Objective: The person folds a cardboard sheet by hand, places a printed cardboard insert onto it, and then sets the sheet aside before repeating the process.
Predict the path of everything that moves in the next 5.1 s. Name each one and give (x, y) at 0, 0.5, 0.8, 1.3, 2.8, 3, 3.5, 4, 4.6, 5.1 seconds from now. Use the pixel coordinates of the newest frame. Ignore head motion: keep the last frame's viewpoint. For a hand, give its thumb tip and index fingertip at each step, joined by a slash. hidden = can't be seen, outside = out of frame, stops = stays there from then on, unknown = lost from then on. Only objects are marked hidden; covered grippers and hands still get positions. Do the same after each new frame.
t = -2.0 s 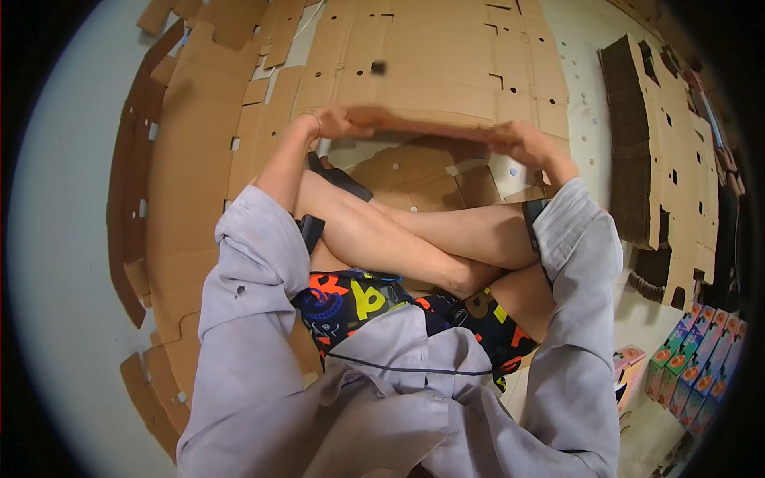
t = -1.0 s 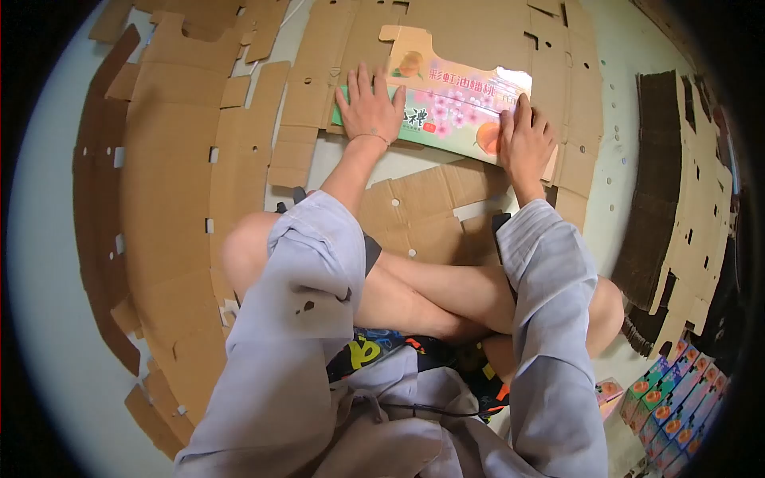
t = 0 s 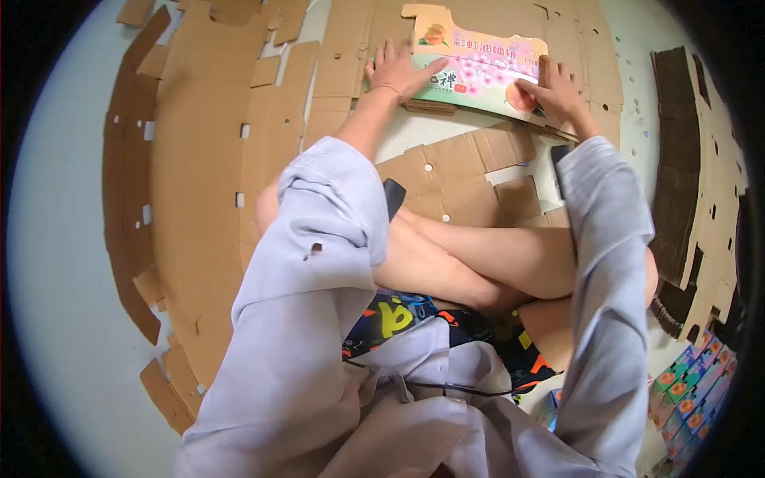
die-cut cardboard box sheet with printed side: (472, 42) (478, 45) (497, 56) (491, 42) (489, 49) (485, 56) (489, 54) (487, 52) (487, 51) (482, 62)
left hand: (444, 66)/(401, 44) (308, 76)/(298, 97) (292, 62)/(306, 70) (337, 53)/(325, 72) (443, 77)/(403, 44) (443, 78)/(406, 46) (414, 60)/(401, 38) (412, 65)/(376, 26) (420, 41)/(407, 28) (418, 45)/(408, 28)
right hand: (521, 82)/(543, 62) (615, 161)/(613, 150) (643, 132)/(634, 131) (643, 133)/(636, 127) (546, 97)/(579, 82) (537, 96)/(571, 84) (570, 84)/(582, 80) (558, 86)/(591, 77) (556, 78)/(573, 46) (560, 80)/(573, 46)

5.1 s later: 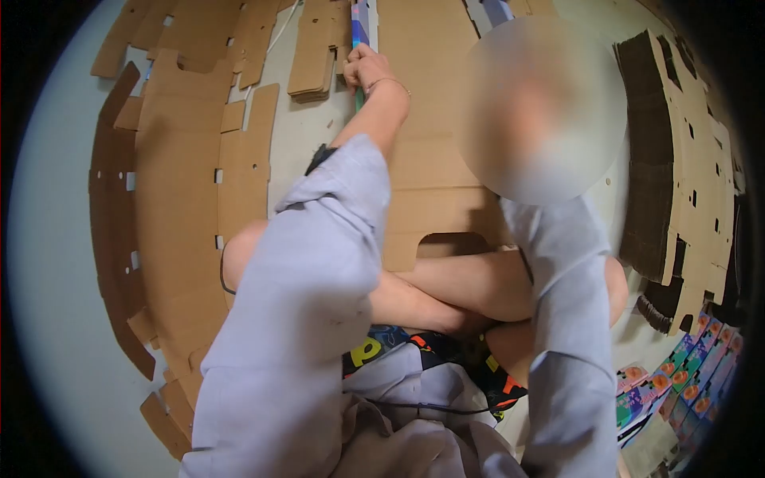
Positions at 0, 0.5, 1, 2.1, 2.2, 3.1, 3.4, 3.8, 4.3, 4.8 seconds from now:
die-cut cardboard box sheet with printed side: (428, 90) (427, 79) (421, 63) (402, 72) (389, 70) hidden hidden (228, 47) (274, 78) (413, 47)
left hand: (367, 81)/(355, 64) (380, 74)/(376, 55) (357, 65)/(320, 52) (349, 88)/(334, 65) (359, 99)/(343, 68) (188, 89)/(206, 66) (302, 76)/(353, 73) unknown
right hand: (509, 95)/(520, 57) (499, 89)/(522, 58) (527, 49)/(536, 53) (478, 136)/(477, 119) (436, 150)/(441, 132) unknown

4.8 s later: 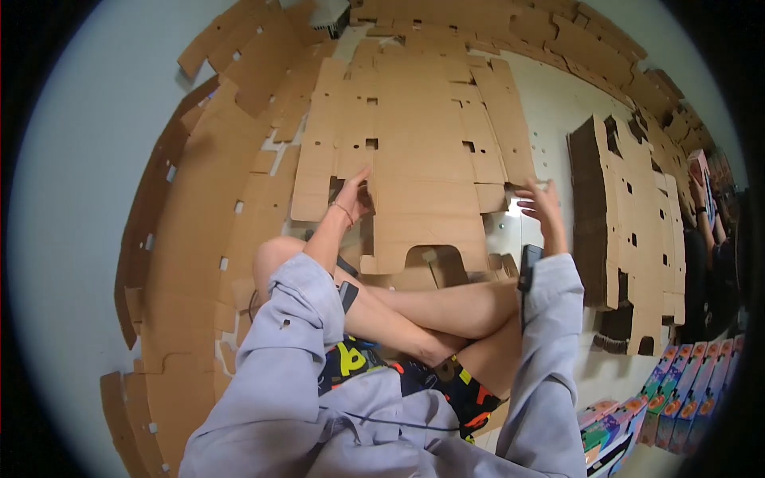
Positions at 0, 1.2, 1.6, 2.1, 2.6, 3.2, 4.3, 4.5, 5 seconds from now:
die-cut cardboard box sheet with printed side: (418, 137) (410, 136) (427, 145) (421, 123) (431, 129) (430, 142) (434, 136) (439, 134) (442, 134)
left hand: (366, 166)/(378, 177) (378, 156)/(388, 152) (392, 175)/(391, 174) (370, 148)/(369, 127) (389, 168)/(387, 177) (388, 161)/(395, 166) (400, 143)/(382, 140) (393, 143)/(382, 143) (390, 159)/(380, 155)
right hand: (526, 180)/(545, 183) (509, 168)/(491, 174) (470, 186)/(476, 195) (489, 168)/(491, 149) (473, 178)/(474, 188) (479, 169)/(471, 174) (470, 155)/(485, 149) (470, 170)/(480, 166) (480, 183)/(492, 187)

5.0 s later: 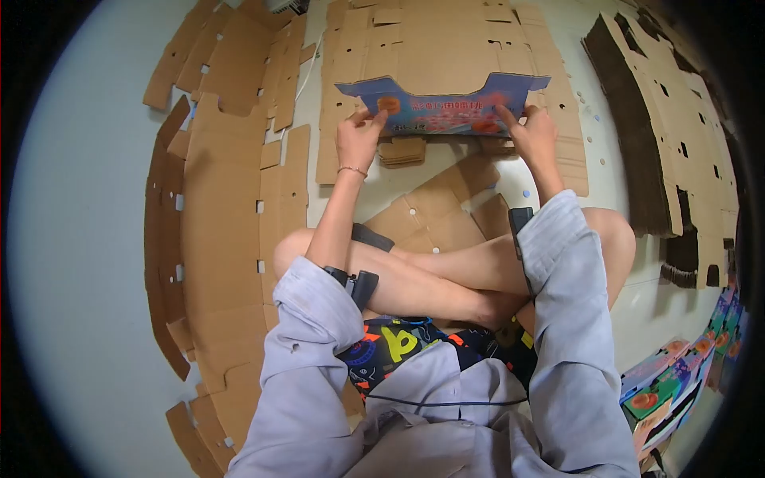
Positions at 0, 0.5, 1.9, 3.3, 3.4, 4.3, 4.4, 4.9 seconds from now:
die-cut cardboard box sheet with printed side: (440, 66) (443, 63) (449, 61) (434, 86) (431, 84) (438, 87) (441, 84) (446, 85)
left hand: (386, 110)/(376, 110) (393, 126)/(373, 117) (318, 123)/(310, 132) (343, 116)/(327, 104) (348, 122)/(335, 103) (386, 117)/(355, 87) (390, 113)/(368, 79) (383, 104)/(373, 74)
right hand: (499, 109)/(514, 111) (501, 99)/(520, 98) (595, 146)/(601, 148) (522, 113)/(530, 94) (513, 115)/(519, 89) (497, 99)/(528, 88) (495, 98)/(527, 82) (501, 94)/(526, 85)

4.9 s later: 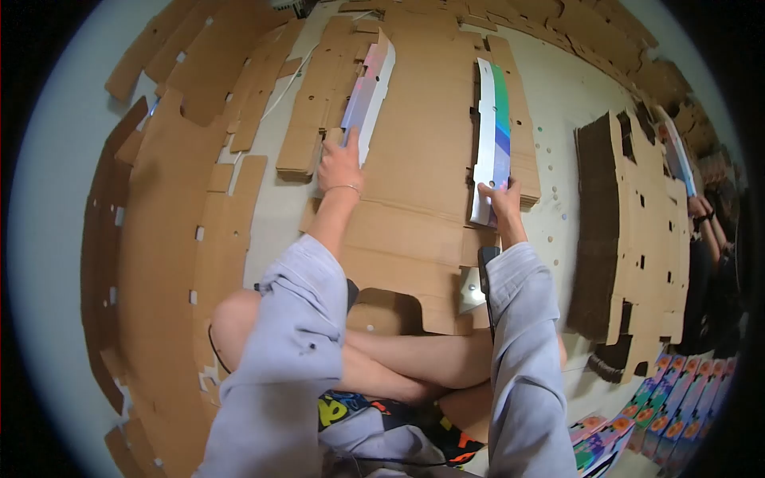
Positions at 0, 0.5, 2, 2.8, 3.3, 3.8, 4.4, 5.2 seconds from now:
die-cut cardboard box sheet with printed side: (424, 155) (416, 156) (413, 157) (409, 151) (418, 155) (430, 132) (424, 136) (411, 149)
left hand: (353, 164)/(352, 127) (354, 166)/(357, 133) (352, 173)/(345, 149) (362, 181)/(357, 159) (314, 161)/(305, 138) (342, 215)/(342, 194) (343, 208)/(340, 172) (296, 179)/(282, 162)
right hand: (478, 182)/(506, 175) (468, 182)/(493, 153) (475, 182)/(494, 168) (461, 183)/(475, 167) (544, 188)/(555, 176) (460, 260)/(478, 218) (460, 256)/(477, 215) (468, 249)/(482, 213)

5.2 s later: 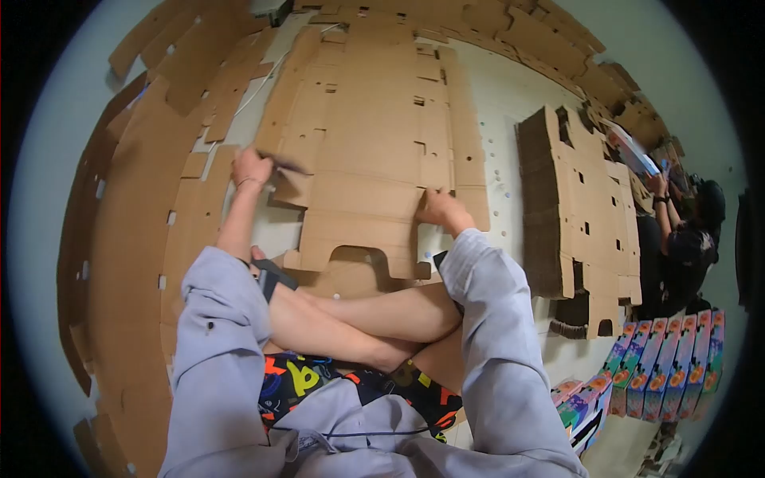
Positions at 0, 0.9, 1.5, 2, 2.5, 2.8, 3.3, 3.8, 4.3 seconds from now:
die-cut cardboard box sheet with printed side: (368, 137) (368, 138) (574, 122) (596, 218) (597, 222) (604, 226) (593, 224) (597, 213) (597, 213)
left hand: (269, 158)/(257, 145) (276, 161)/(268, 146) (484, 99)/(477, 63) (558, 226)/(557, 207) (576, 266)/(574, 245) (598, 275)/(600, 261) (566, 290)/(569, 264) (399, 183)/(403, 162) (319, 206)/(317, 180)
right hand: (421, 218)/(432, 188) (445, 189)/(465, 173) (706, 227)/(711, 218) (590, 299)/(603, 299) (593, 312)/(605, 308) (615, 319)/(628, 314) (586, 319)/(601, 313) (579, 318)/(600, 311) (445, 185)/(452, 169)

